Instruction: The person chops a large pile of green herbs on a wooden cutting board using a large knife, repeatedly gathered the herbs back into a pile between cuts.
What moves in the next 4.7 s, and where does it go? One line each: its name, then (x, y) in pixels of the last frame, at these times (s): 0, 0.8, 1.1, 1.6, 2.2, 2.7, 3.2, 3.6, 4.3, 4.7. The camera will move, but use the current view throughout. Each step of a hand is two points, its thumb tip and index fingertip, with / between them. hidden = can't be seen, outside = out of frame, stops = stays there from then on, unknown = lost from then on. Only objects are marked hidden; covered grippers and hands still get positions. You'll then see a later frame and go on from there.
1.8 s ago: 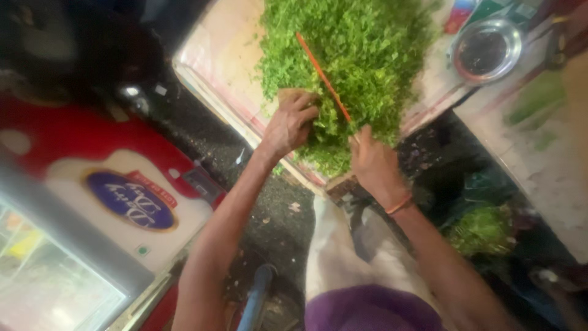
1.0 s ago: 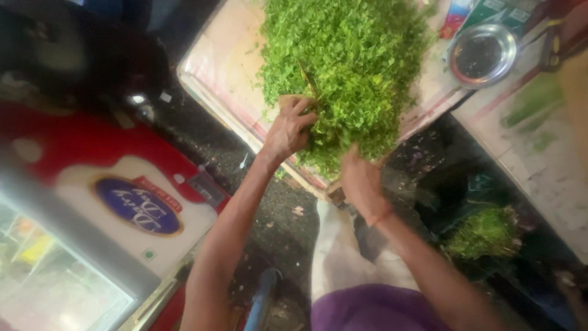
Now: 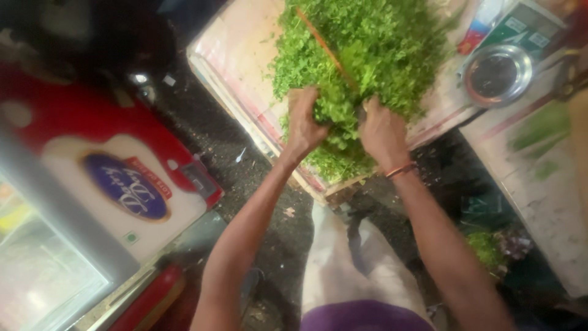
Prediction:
long orange-bladed knife: (337, 63) (363, 49) (352, 51) (360, 67) (338, 89) (334, 87) (332, 89) (341, 112) (336, 96) (328, 92)
left hand: (333, 114)/(331, 87) (330, 112)/(336, 89) (331, 121)/(334, 105) (324, 119)/(337, 112) (327, 127)/(337, 119) (320, 135)/(329, 124) (324, 131)/(329, 119) (315, 131)/(328, 121) (312, 129)/(323, 119) (331, 149)/(326, 121)
right hand: (364, 113)/(372, 97) (344, 103)/(359, 94) (344, 106)/(359, 86) (371, 122)/(382, 124) (359, 144)/(372, 130) (358, 142)/(366, 133) (354, 148)/(363, 144) (358, 165)/(368, 159) (353, 158)/(355, 156) (344, 151)/(354, 142)

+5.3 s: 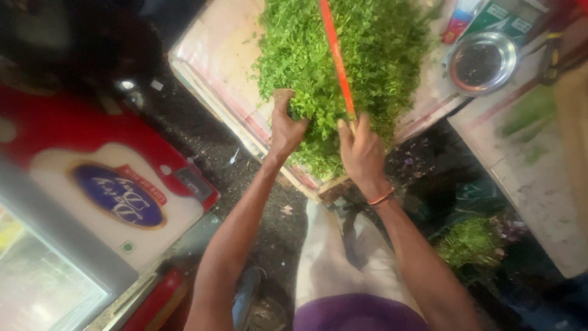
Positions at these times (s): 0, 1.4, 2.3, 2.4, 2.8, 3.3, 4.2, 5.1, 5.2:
long orange-bladed knife: (340, 69) (326, 102) (310, 84) (313, 94) (312, 87) (313, 88) (304, 92) (309, 93) (317, 82)
left hand: (304, 116)/(293, 90) (304, 114)/(308, 115) (301, 125)/(308, 116) (306, 119)/(309, 118) (299, 115)/(310, 113) (298, 109)/(310, 106) (289, 111)/(303, 103) (299, 134)/(304, 116) (305, 124)/(306, 108)
right hand: (342, 124)/(352, 125) (347, 152)/(357, 154) (332, 137)/(341, 126) (335, 145)/(344, 140) (329, 139)/(340, 124) (327, 142)/(335, 141) (315, 147)/(329, 143) (326, 143)/(337, 141) (334, 139)/(344, 138)

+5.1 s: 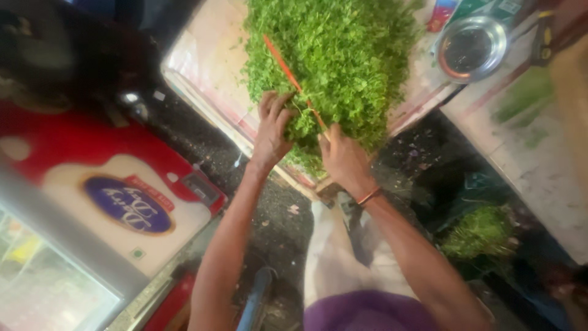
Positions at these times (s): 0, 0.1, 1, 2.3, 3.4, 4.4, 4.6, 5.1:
long orange-bladed knife: (300, 89) (307, 78) (329, 59) (313, 82) (303, 94) (299, 94) (305, 101) (313, 88)
pile of green herbs: (328, 63) (331, 62) (353, 69) (348, 67) (343, 67) (349, 65) (344, 71) (343, 69)
left hand: (292, 131)/(295, 112) (297, 121)/(297, 104) (310, 127)/(310, 105) (306, 120)/(308, 120) (296, 123)/(304, 120) (303, 128)/(306, 123) (296, 132)/(304, 119) (304, 128)/(306, 124)
right hand: (319, 138)/(330, 136) (327, 133)/(337, 132) (315, 108)/(333, 106) (338, 136)/(350, 125) (329, 133)/(337, 128) (327, 139)/(334, 137) (331, 146)/(342, 142) (336, 135)/(348, 131)

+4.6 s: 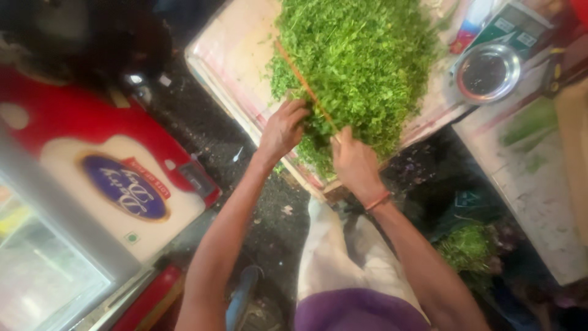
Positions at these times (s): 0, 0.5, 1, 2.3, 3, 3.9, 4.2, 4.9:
long orange-bladed knife: (311, 94) (320, 83) (315, 82) (336, 95) (317, 92) (325, 85) (319, 105) (308, 114)
pile of green herbs: (353, 68) (352, 67) (352, 68) (357, 76) (356, 72) (351, 74) (351, 79) (348, 83)
left hand: (297, 123)/(307, 112) (306, 121)/(308, 117) (298, 122)/(304, 116) (313, 121)/(308, 100) (294, 102)/(282, 73) (290, 101)/(279, 74) (285, 106)/(271, 81) (281, 111)/(272, 89)
right hand: (330, 141)/(341, 139) (337, 132)/(349, 130) (336, 133)/(343, 136) (349, 151)/(360, 148) (335, 134)/(341, 133) (339, 134)/(350, 132) (334, 153)/(345, 147) (329, 147)/(337, 143)

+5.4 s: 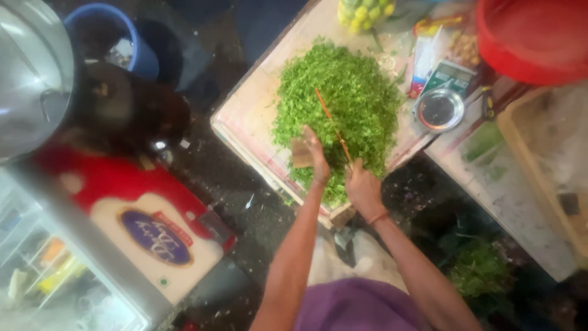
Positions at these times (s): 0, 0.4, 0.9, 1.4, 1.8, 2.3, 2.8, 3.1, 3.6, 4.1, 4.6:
long orange-bladed knife: (335, 130) (327, 123) (337, 127) (344, 129) (356, 117) (326, 136) (309, 133) (317, 133) (338, 126) (333, 131) (377, 118)
pile of green herbs: (336, 114) (345, 105) (346, 105) (342, 111) (344, 111) (344, 111) (345, 103) (345, 106) (342, 105) (343, 111) (344, 110)
left hand: (313, 141)/(305, 126) (305, 142)/(296, 129) (302, 140)/(296, 128) (307, 142)/(295, 131) (308, 143)/(298, 132) (302, 145)/(294, 133) (297, 143)/(286, 130) (294, 144)/(290, 132) (302, 142)/(295, 129) stops
right hand: (347, 168)/(357, 166) (341, 166)/(351, 163) (345, 167)/(357, 160) (355, 168)/(364, 168) (360, 167)/(369, 166) (342, 169)/(350, 167) (329, 172)/(336, 169) (331, 167)/(340, 163) (346, 167)/(358, 158) (344, 168)/(353, 167) (370, 166)/(378, 166)

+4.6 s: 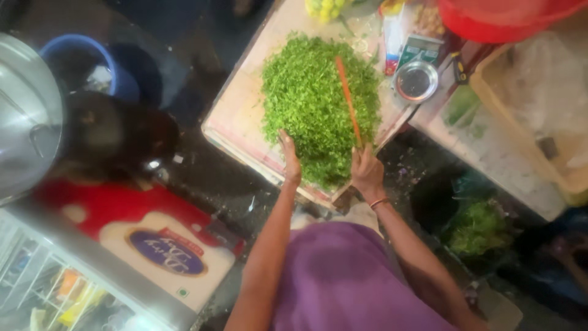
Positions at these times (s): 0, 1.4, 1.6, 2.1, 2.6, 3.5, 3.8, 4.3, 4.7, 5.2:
long orange-bladed knife: (350, 106) (343, 113) (337, 122) (330, 115) (365, 105) (335, 120) (314, 127) (316, 124) (334, 130) (325, 119)
left hand: (288, 140)/(281, 131) (293, 139)/(284, 129) (293, 140)/(284, 131) (293, 140)/(284, 130) (293, 142)/(283, 132) (289, 141)/(284, 130) (284, 143)/(280, 132) (285, 143)/(280, 133) (306, 140)/(290, 132) (294, 142)/(290, 129)
right hand: (351, 151)/(359, 150) (350, 158)/(358, 158) (346, 155)/(353, 156) (342, 157)/(349, 156) (362, 148)/(368, 149) (340, 155)/(348, 157) (327, 161)/(334, 158) (327, 168)/(335, 164) (344, 163)/(350, 164) (331, 163)/(338, 161)

